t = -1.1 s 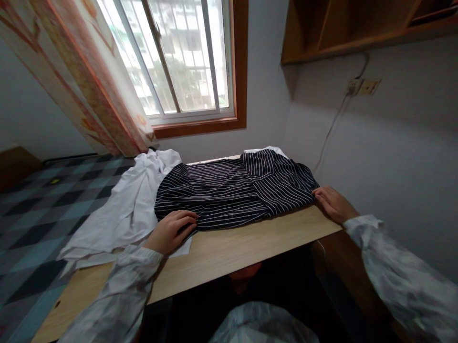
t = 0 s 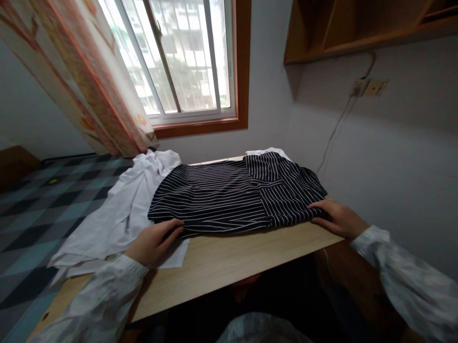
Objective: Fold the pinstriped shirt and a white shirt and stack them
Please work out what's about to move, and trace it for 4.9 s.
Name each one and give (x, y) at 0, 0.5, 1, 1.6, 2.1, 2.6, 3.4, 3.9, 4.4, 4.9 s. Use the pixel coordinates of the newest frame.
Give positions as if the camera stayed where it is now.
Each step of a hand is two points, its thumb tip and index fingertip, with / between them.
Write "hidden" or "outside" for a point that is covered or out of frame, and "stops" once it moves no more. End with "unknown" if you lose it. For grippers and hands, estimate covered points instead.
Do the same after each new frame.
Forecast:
left hand: (182, 231)/(184, 229) (185, 220)/(179, 217) (181, 191)/(175, 200) (184, 191)/(176, 196) (180, 191)/(174, 194) unknown
right hand: (316, 218)/(308, 209) (303, 187)/(301, 189) (293, 188)/(295, 185) (296, 188)/(296, 179) (295, 172)/(297, 179) (291, 176)/(295, 178) (296, 182)/(301, 182) (303, 186)/(306, 187) (258, 199)/(252, 183) (286, 194)/(287, 180)

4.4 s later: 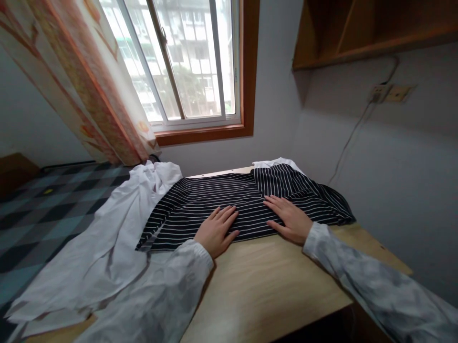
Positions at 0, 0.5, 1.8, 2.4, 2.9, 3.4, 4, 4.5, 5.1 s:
black pinstriped shirt: (245, 207) (245, 207) (247, 210) (249, 213) (252, 209) (250, 216) stops
left hand: (238, 231)/(241, 214) (221, 226)/(216, 207) (210, 202)/(206, 190) (207, 183)/(201, 178) (199, 184)/(196, 184) (187, 205)/(186, 205) (197, 235)/(194, 229) (196, 232)/(192, 236) (201, 225)/(201, 223)
right hand: (269, 222)/(262, 201) (301, 213)/(301, 196) (283, 169)/(282, 165) (279, 171)/(280, 169) (293, 168)/(294, 167) (305, 189)/(303, 188) (313, 200)/(318, 198) (321, 201)/(323, 201) (314, 202)/(316, 196)

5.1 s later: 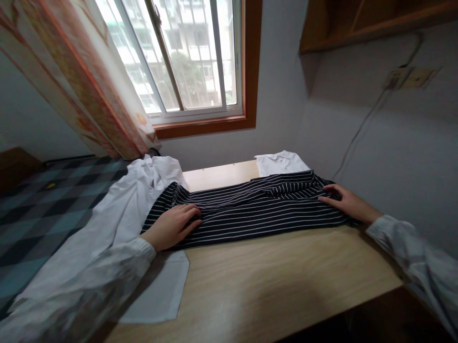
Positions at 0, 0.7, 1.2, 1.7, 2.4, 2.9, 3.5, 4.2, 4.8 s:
left hand: (201, 222)/(202, 220) (202, 218)/(201, 213) (201, 211)/(199, 215) (205, 218)/(203, 217) (203, 214)/(195, 218) (197, 225)/(188, 225) (193, 220)/(185, 218) (186, 212)/(187, 204) (183, 213)/(184, 216)
right hand: (318, 198)/(320, 191) (318, 199)/(319, 191) (319, 200)/(318, 197) (330, 199)/(324, 197) (327, 197)/(323, 195) (324, 205)/(325, 206) (318, 198)/(322, 191) (319, 192)/(316, 183) (325, 191)/(316, 190)

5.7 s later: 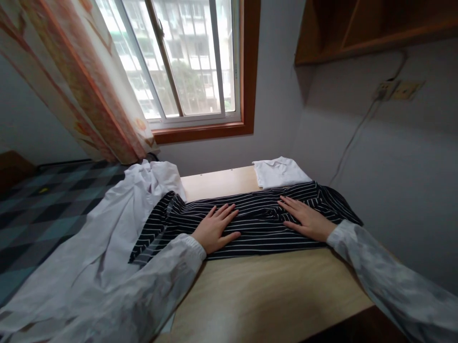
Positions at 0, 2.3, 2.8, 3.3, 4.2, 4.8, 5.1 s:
black pinstriped shirt: (254, 222) (260, 224) (260, 224) (266, 222) (286, 221) stops
right hand: (283, 223)/(276, 202) (283, 223)/(278, 206) (283, 224)/(278, 206) (282, 223)/(278, 205) (250, 197)/(253, 189) (240, 190)/(244, 189) (238, 207)/(241, 200)

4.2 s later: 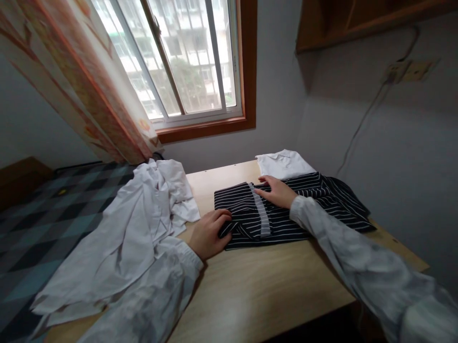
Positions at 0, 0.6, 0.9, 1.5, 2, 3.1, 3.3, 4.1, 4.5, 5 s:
black pinstriped shirt: (290, 212) (289, 209) (290, 210) (291, 210) (291, 210) (286, 212) (261, 214) (252, 215) (259, 215) (259, 213)
left hand: (229, 232)/(234, 223) (229, 244)/(237, 246) (230, 243)/(234, 239) (232, 247)/(242, 245) (229, 248)/(234, 243) (231, 208)/(228, 212) unknown
right hand: (254, 190)/(257, 182) (243, 183)/(248, 183) (242, 200)/(246, 194) (245, 192)/(246, 188) (255, 198)/(257, 193) (284, 210)/(280, 192) (271, 217)/(266, 196) (274, 208)/(271, 193) (227, 187)/(235, 190) (224, 191)/(227, 190)

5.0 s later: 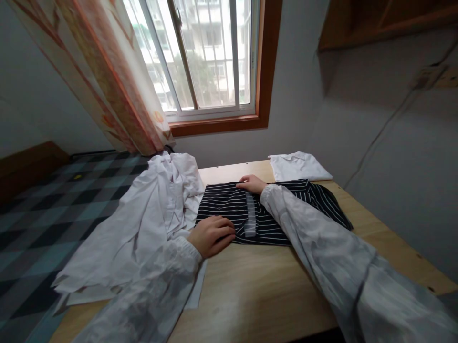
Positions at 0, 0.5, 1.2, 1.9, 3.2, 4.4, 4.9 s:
black pinstriped shirt: (270, 213) (270, 214) (276, 214) (273, 214) (271, 209) (282, 214) (283, 217)
left hand: (235, 237)/(237, 237) (247, 235)/(250, 239) (224, 237)/(226, 213) (224, 211)/(216, 212) unknown
right hand: (234, 188)/(237, 188) (246, 187)/(250, 186) (246, 224)/(241, 199) (263, 224)/(257, 201) (307, 196)/(302, 187) (267, 201)/(263, 182) (270, 206)/(266, 190)

